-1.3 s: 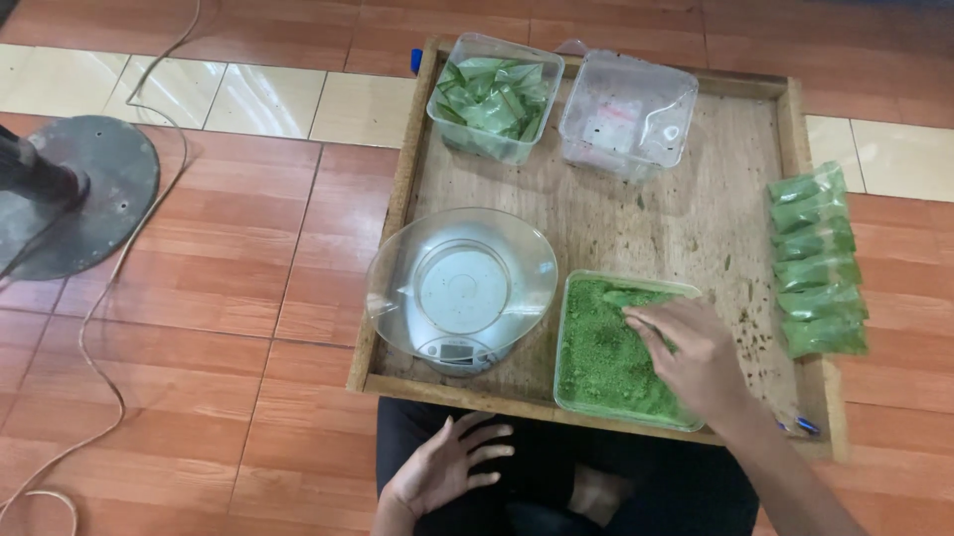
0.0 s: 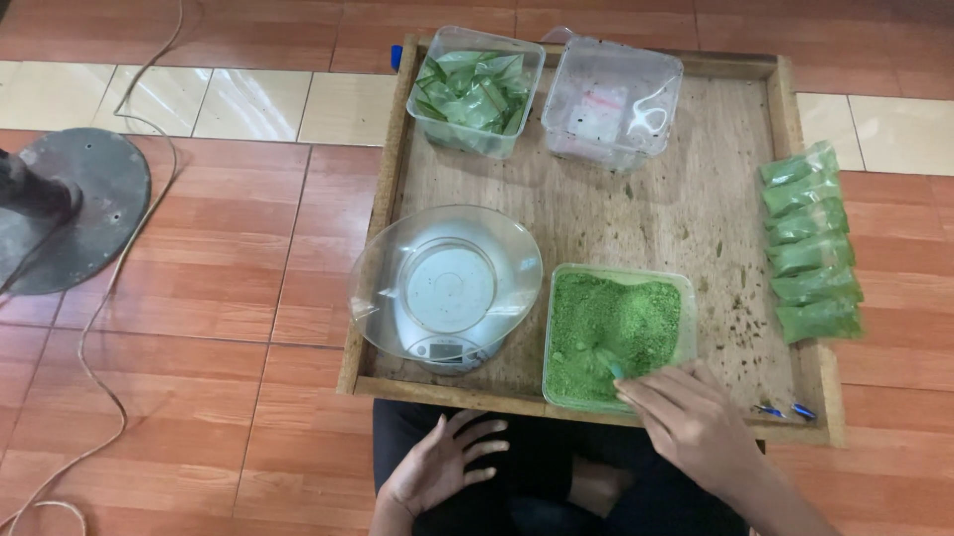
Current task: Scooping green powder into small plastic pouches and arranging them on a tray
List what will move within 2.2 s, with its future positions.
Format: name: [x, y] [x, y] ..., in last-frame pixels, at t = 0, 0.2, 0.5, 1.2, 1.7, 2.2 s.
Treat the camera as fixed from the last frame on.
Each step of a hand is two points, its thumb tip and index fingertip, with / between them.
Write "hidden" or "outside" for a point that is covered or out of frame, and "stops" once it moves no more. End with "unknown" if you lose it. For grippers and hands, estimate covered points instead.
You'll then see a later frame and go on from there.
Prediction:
small green plastic spoon: [614, 369] [630, 374] [593, 297] [579, 381] [630, 358] [650, 329]
right hand: [625, 396]/[620, 388] [649, 400]/[639, 385] [614, 333]/[602, 310] [613, 402]/[590, 391] [643, 382]/[638, 365] [679, 343]/[675, 327]

